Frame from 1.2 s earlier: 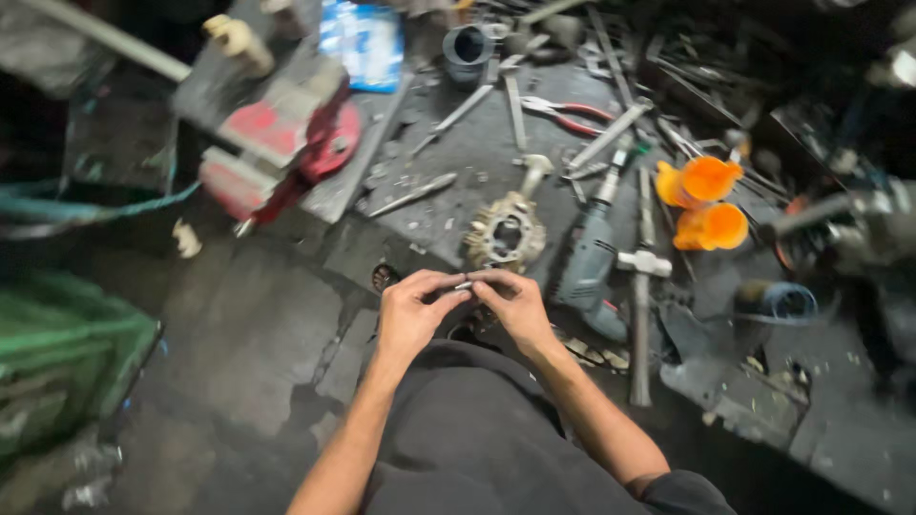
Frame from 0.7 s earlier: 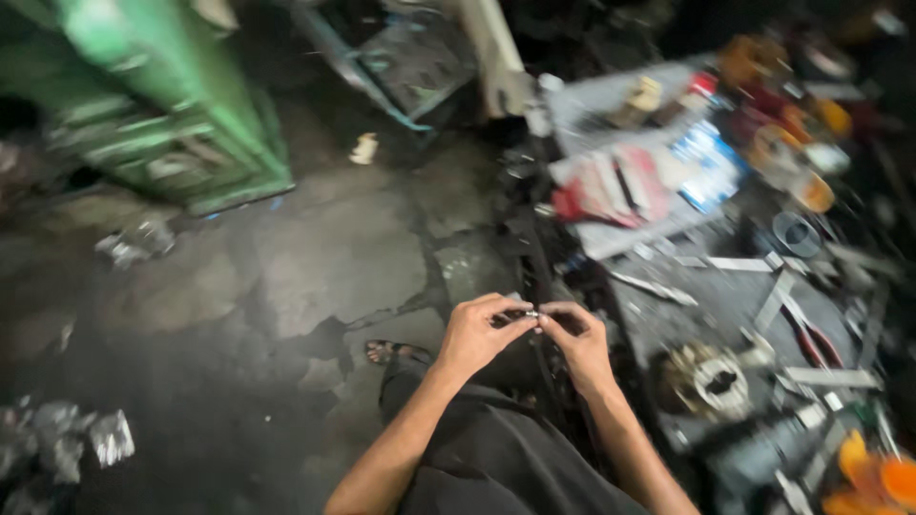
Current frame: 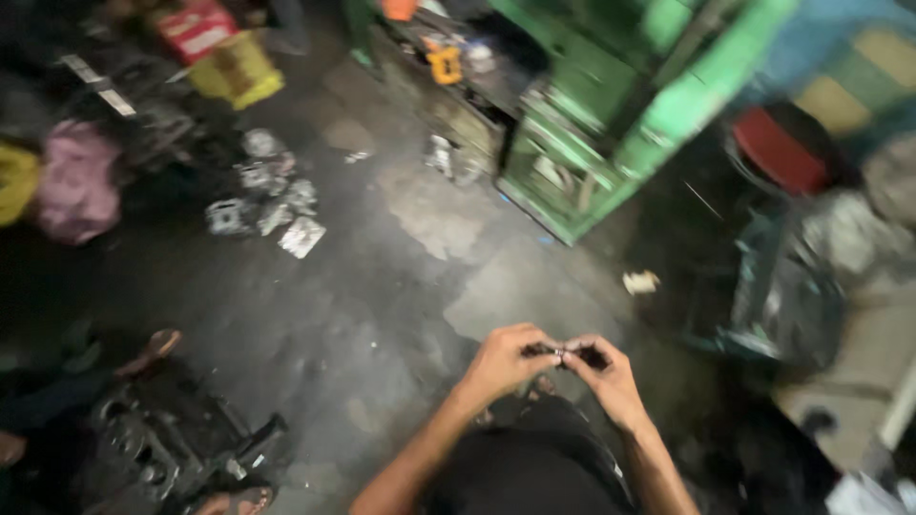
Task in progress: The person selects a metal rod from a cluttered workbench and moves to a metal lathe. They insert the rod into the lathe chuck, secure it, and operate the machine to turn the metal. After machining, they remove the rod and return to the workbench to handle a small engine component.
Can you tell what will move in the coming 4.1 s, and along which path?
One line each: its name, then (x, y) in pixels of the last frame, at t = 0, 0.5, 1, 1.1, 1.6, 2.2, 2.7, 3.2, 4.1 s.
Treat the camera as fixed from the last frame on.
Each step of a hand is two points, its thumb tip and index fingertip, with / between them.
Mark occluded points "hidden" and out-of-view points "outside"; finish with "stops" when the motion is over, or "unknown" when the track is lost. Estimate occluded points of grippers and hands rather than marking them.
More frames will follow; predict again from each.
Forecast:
small silver metal rod: (555, 352) (428, 202) (343, 55) (327, 49) outside hidden hidden hidden hidden
left hand: (554, 362)/(555, 347) (429, 197)/(420, 189) (351, 67)/(344, 61) (334, 62)/(328, 59) outside outside outside outside outside
right hand: (567, 359)/(568, 351) (437, 202)/(434, 196) (342, 37)/(340, 39) (325, 30)/(323, 33) outside outside outside outside outside

